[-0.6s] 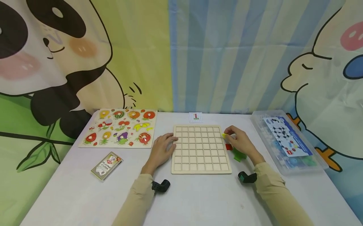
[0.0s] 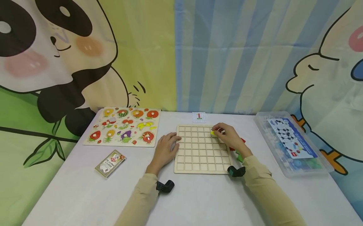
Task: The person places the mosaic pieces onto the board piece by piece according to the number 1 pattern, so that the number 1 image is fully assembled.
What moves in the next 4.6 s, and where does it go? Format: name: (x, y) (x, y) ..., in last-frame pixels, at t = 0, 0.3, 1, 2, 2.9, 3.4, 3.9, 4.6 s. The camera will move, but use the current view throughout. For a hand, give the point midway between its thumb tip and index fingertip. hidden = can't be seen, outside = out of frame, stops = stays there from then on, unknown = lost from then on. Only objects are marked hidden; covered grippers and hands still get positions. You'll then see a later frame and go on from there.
yellow triangular mosaic tile: (213, 133) (205, 133) (196, 134) stops
right hand: (212, 131) (204, 130) (194, 132) (192, 134) (202, 131) (217, 133) (227, 141) (231, 149)

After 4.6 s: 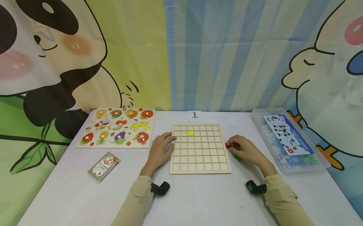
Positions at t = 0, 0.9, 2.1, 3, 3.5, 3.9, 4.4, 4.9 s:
red square mosaic tile: (228, 146) (228, 145) (215, 138) (203, 132) (198, 133) stops
right hand: (227, 148) (227, 147) (214, 140) (202, 133) (196, 134) (195, 135) (198, 134) (213, 135)

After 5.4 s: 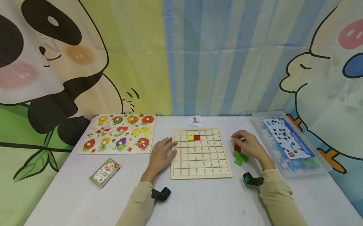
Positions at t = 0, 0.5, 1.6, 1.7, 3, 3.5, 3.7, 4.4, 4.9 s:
red square mosaic tile: (238, 143) (238, 143) (238, 143) (239, 143) (220, 142) (208, 142) (205, 142) (197, 143) (197, 144)
right hand: (232, 139) (237, 141) (239, 142) (240, 142) (220, 139) (209, 139) (205, 140) (197, 141) (197, 144)

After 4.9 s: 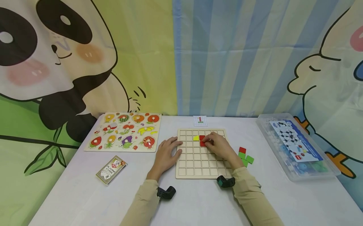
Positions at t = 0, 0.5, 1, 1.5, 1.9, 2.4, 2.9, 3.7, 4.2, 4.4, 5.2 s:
red square mosaic tile: (242, 150) (242, 150) (242, 150) (242, 150) (242, 149) (243, 149) (243, 148) (232, 147) (223, 147) (219, 147) (205, 148)
right hand: (203, 144) (212, 142) (225, 145) (239, 146) (241, 150) (243, 150) (243, 147) (233, 145) (224, 146) (220, 146) (206, 147)

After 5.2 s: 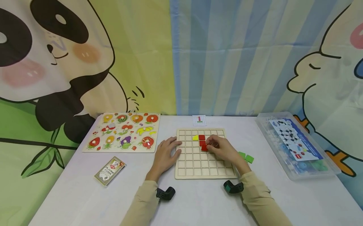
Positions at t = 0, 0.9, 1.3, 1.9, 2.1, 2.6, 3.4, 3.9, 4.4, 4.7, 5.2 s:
green square mosaic tile: hidden hidden hidden hidden hidden hidden (240, 153) (239, 154) (235, 150) (231, 151) (224, 151)
green square mosaic tile: (242, 155) (242, 155) (242, 155) (242, 155) (242, 155) (242, 155) (236, 148) stops
right hand: (206, 146) (204, 149) (205, 150) (219, 150) (225, 151) (240, 158) (237, 155) (237, 156) (233, 152) (228, 152) (220, 153)

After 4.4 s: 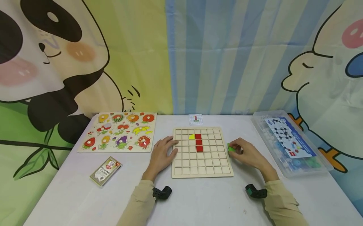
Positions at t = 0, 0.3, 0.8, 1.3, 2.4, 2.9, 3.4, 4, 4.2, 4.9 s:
green square mosaic tile: (231, 149) (227, 149) (220, 150) (211, 150) (194, 154) stops
right hand: (229, 151) (224, 151) (216, 151) (208, 152) (191, 155) (190, 157) (195, 154) (214, 145) (220, 143) (232, 144)

